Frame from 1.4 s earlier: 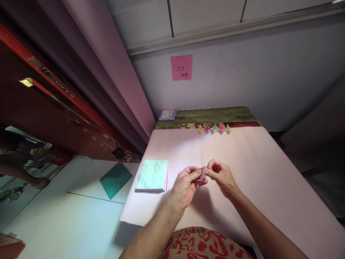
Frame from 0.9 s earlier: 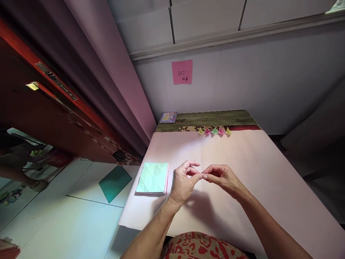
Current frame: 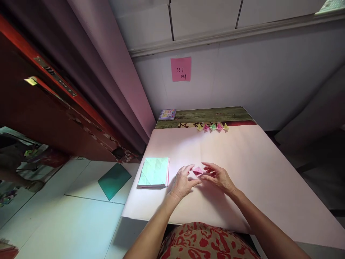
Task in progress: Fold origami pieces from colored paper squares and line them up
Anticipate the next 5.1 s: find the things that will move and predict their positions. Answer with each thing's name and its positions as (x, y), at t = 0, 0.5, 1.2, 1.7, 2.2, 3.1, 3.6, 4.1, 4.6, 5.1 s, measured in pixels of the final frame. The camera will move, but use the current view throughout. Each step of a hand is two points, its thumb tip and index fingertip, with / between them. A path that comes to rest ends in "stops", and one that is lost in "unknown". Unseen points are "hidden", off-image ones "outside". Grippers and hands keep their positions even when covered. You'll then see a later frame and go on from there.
pink origami piece: (198, 171) (196, 176) (198, 174) (199, 173) (200, 172) (201, 169) (237, 130) (232, 126) stops
left hand: (200, 181)/(197, 168) (186, 173)/(189, 170) (191, 171)/(193, 173) (193, 171)/(194, 169) (197, 173)/(199, 175) (195, 168)/(195, 162) (192, 168)/(192, 162) (191, 167)/(192, 162) (191, 168)/(192, 162) (193, 169)/(193, 164)
right hand: (202, 177)/(202, 166) (207, 175)/(206, 176) (206, 175)/(205, 176) (206, 174)/(205, 170) (203, 174)/(201, 176) (207, 171)/(206, 173) (242, 132)/(240, 132) (236, 128)/(235, 127) (235, 127)/(237, 126) (217, 168)/(216, 171)

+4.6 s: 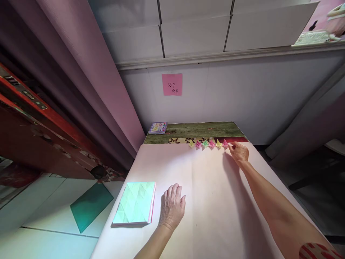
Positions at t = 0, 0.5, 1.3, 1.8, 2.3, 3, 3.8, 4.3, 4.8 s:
light green origami paper: (135, 202) (135, 202) (140, 206) (140, 204) (166, 209) (189, 208) (188, 206) (187, 203) (188, 189)
left hand: (182, 196)/(183, 189) (184, 199)/(184, 192) (145, 229)/(143, 217) (140, 226)/(145, 223) (170, 228)/(177, 229) (182, 233)/(183, 223) (180, 228)/(187, 226) (179, 226)/(186, 220) (192, 193)/(190, 194)
right hand: (229, 146)/(231, 144) (212, 199)/(210, 201) (212, 204)/(213, 201) (212, 204)/(213, 202) (210, 207)/(211, 195) (205, 217)/(202, 215) (193, 205)/(200, 194) (193, 201)/(196, 202) (198, 192)/(196, 185)

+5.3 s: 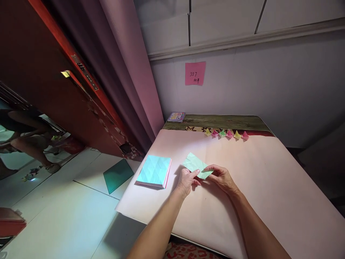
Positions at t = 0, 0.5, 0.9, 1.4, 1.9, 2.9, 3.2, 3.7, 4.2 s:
light green origami paper: (197, 165) (195, 165) (195, 165) (198, 168) (200, 170) (213, 188) (214, 187) (197, 167) (199, 169)
left hand: (201, 169)/(200, 172) (202, 172)/(202, 174) (201, 170)/(202, 174) (190, 166)/(193, 165) (194, 166)/(197, 173) (210, 184)/(207, 190) (213, 186)/(209, 191) (197, 169)/(196, 170) (199, 173)/(199, 171)
right hand: (206, 175)/(205, 172) (206, 171)/(209, 173) (206, 171)/(204, 166) (205, 173)/(207, 177) (204, 173)/(206, 177) (207, 173)/(210, 177) (213, 165)/(214, 169) (203, 174)/(204, 165) (207, 173)/(206, 172)

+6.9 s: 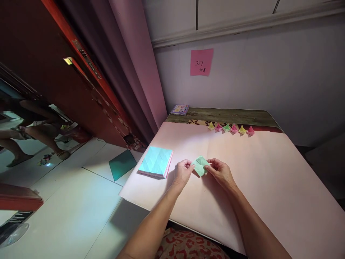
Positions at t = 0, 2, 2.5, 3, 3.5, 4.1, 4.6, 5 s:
light green origami paper: (201, 166) (200, 174) (204, 169) (203, 169) (204, 169) (205, 168) (204, 167) (201, 169)
left hand: (195, 165)/(194, 167) (199, 165)/(198, 161) (193, 171)/(202, 166) (199, 174)/(202, 164) (199, 168)/(201, 169) (197, 161)/(198, 164) stops
right hand: (205, 166)/(205, 164) (205, 168)/(204, 163) (215, 167)/(209, 165) (211, 170)/(209, 168) (210, 172)/(209, 169) (209, 174)/(209, 168) (206, 160)/(210, 166) (204, 169)/(208, 170)

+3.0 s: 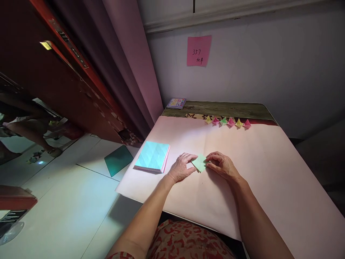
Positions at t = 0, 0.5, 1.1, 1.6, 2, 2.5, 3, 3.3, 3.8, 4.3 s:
light green origami paper: (200, 163) (201, 163) (201, 162) (200, 161) (198, 163) (199, 163) (198, 159) (199, 155) (198, 160) (196, 158)
left hand: (196, 168)/(199, 159) (196, 162)/(198, 163) (194, 155)/(195, 158) (193, 157)/(194, 157) (193, 156)/(194, 158) (193, 158)/(197, 157) (198, 156)/(196, 154) (196, 151)/(198, 152) (193, 165)/(195, 166) (192, 159)/(192, 160)
right hand: (207, 164)/(206, 162) (207, 166)/(206, 163) (205, 168)/(205, 162) (203, 154)/(206, 159) (201, 163)/(205, 164) (200, 161)/(203, 165) (200, 157)/(202, 159) (204, 154)/(203, 155) (206, 164)/(202, 165) (203, 159)/(203, 160)

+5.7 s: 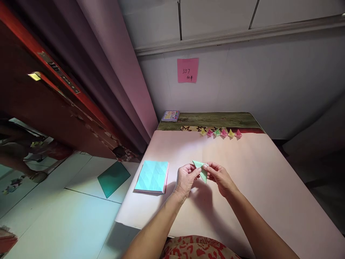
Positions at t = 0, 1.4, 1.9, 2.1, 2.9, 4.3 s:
light green origami paper: (202, 170) (207, 166) (205, 167) (205, 163) (205, 173) (200, 168)
left hand: (203, 169)/(200, 172) (205, 170)/(202, 168) (207, 169)/(203, 166) (207, 166)/(205, 168) (204, 173)/(204, 175) (204, 173)/(202, 171)
right hand: (203, 166)/(203, 168) (212, 166)/(211, 167) (211, 166)/(211, 170) (210, 166)/(210, 168) (208, 173)/(206, 175) (204, 173)/(203, 170)

